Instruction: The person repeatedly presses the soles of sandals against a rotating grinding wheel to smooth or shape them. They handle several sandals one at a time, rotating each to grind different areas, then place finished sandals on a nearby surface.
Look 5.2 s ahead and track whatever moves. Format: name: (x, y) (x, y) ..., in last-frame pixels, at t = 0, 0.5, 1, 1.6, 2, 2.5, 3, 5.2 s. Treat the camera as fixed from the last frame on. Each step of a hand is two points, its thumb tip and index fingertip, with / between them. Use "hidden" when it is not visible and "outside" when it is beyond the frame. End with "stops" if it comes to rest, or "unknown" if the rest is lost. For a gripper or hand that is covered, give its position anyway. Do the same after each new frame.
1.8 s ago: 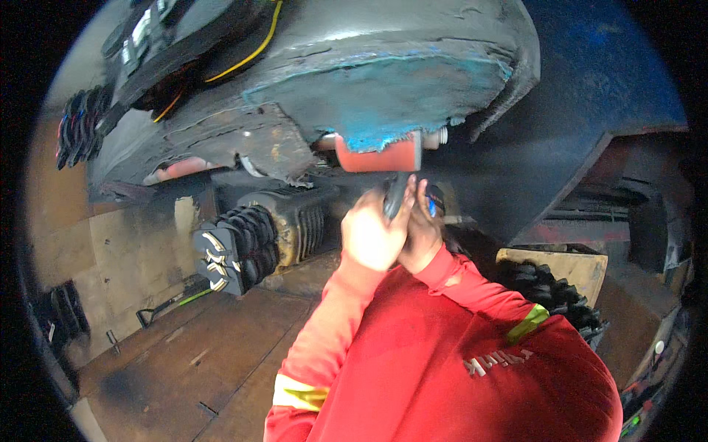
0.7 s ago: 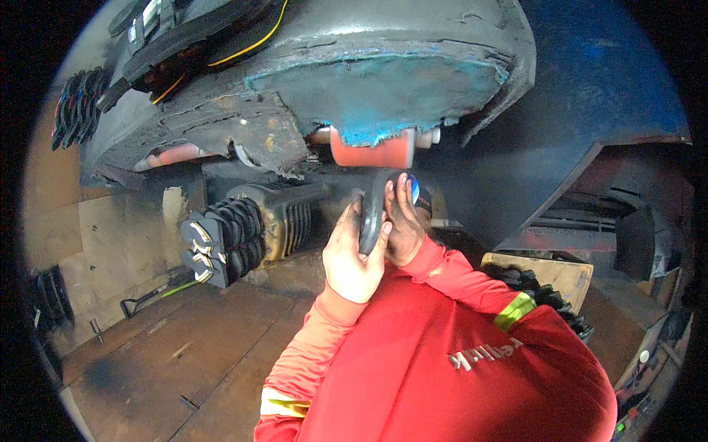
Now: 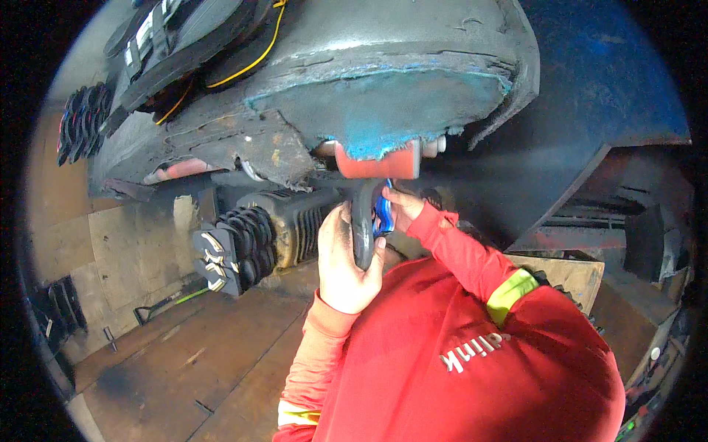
black sandal with blue straps: (368, 214) (384, 212) (385, 216) (376, 226) (388, 210) (397, 210) (400, 210) (378, 257)
left hand: (379, 242)/(347, 204) (383, 249)/(363, 201) (385, 260)/(367, 213) (379, 276)/(353, 227) (394, 236)/(378, 187) (397, 236)/(384, 189) (402, 239)/(391, 193) (377, 261)/(358, 218)
right hand: (386, 188)/(366, 189) (404, 196)/(380, 198) (405, 193)/(382, 193) (406, 192)/(378, 190) (409, 188)/(384, 193) (416, 186)/(393, 192) (420, 185)/(398, 192) (380, 263)/(413, 182)

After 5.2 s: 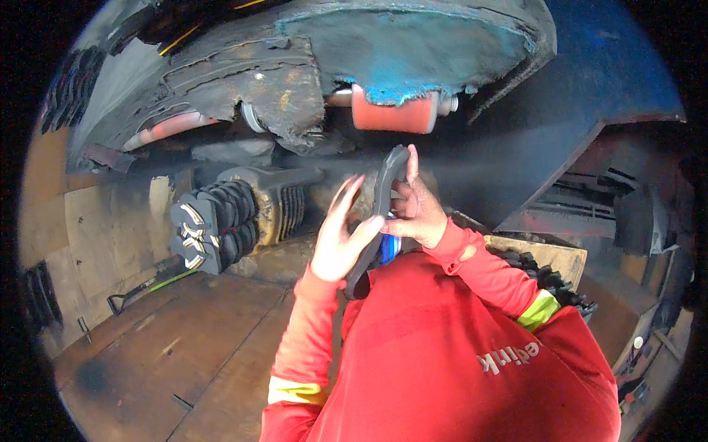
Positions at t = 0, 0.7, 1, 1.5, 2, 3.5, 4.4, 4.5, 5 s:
black sandal with blue straps: (378, 221) (390, 199) (394, 197) (391, 207) (395, 208) (408, 189) (394, 186) (397, 185) (402, 173)
left hand: (378, 224)/(358, 180) (412, 164)/(412, 143) (408, 198)/(390, 149) (403, 173)/(394, 149) (406, 185)/(395, 154) (413, 156)/(392, 144) (405, 157)/(382, 167) (405, 154)/(384, 163) (415, 157)/(397, 159)
right hand: (382, 226)/(414, 148) (399, 178)/(388, 151) (395, 223)/(400, 150) (396, 204)/(382, 162) (399, 218)/(389, 167) (416, 219)/(399, 174) (382, 213)/(384, 179) (388, 213)/(388, 178) (394, 194)/(395, 163)

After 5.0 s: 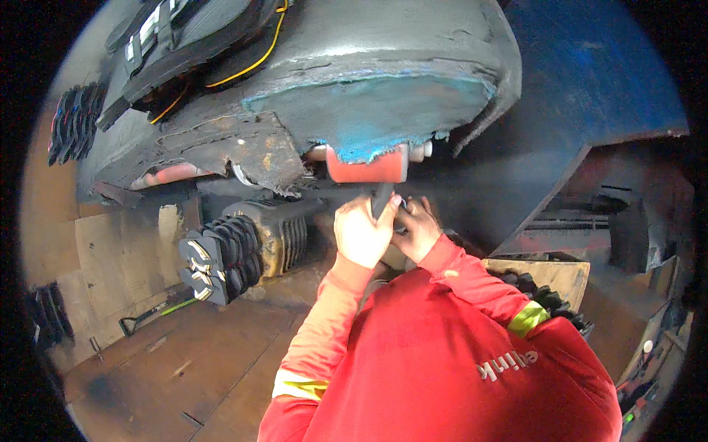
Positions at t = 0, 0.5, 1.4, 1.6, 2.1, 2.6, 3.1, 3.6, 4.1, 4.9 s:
black sandal with blue straps: (389, 212) (394, 202) (389, 198) (390, 198) (381, 220) (383, 204) (388, 204) (384, 203) (371, 208) (364, 217)
left hand: (398, 198)/(382, 200) (397, 208)/(387, 204) (394, 203)/(383, 200) (392, 213)/(379, 206) (368, 240)/(352, 222) (380, 206)/(364, 199) (379, 210)/(368, 211) (376, 211)/(366, 208) (362, 219)/(350, 218) (357, 243)/(347, 230)
right hand: (384, 231)/(383, 201) (389, 229)/(384, 200) (385, 228)/(381, 201) (388, 221)/(385, 202) (413, 196)/(400, 195) (405, 191)/(389, 194) (413, 193)/(396, 194) (404, 189)/(388, 194) (392, 188)/(373, 196) (391, 199)/(371, 204)

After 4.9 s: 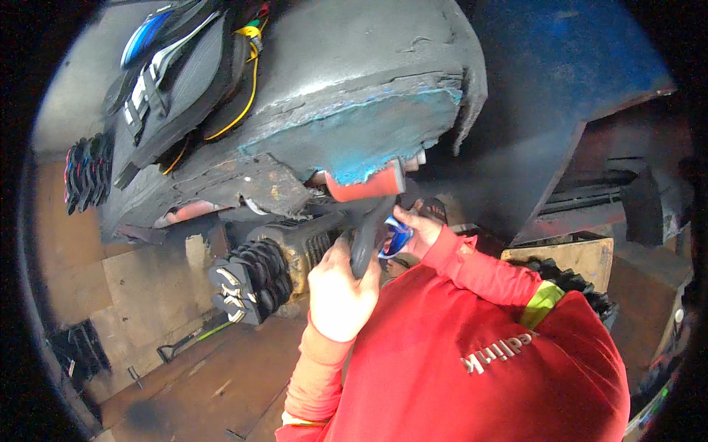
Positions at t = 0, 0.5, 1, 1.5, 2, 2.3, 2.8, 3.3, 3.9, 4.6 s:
black sandal with blue straps: (374, 230) (380, 239) (378, 264) (383, 261) (380, 267) (382, 261) (402, 260) (397, 266) (391, 246) (399, 237)
left hand: (367, 256)/(356, 245) (373, 272)/(359, 259) (365, 318)/(349, 292) (374, 325)/(356, 300) (384, 332)/(372, 313) (382, 224)/(369, 210) (399, 214)/(394, 197) (398, 220)/(394, 198) (387, 213)/(375, 203) (397, 220)/(380, 198)
right hand: (399, 208)/(382, 215) (401, 208)/(381, 213) (398, 229)/(390, 209) (401, 227)/(389, 203) (392, 248)/(405, 196) (381, 273)/(382, 206) (399, 256)/(396, 188) (396, 259)/(393, 193) (390, 265)/(386, 205) (409, 258)/(397, 197)

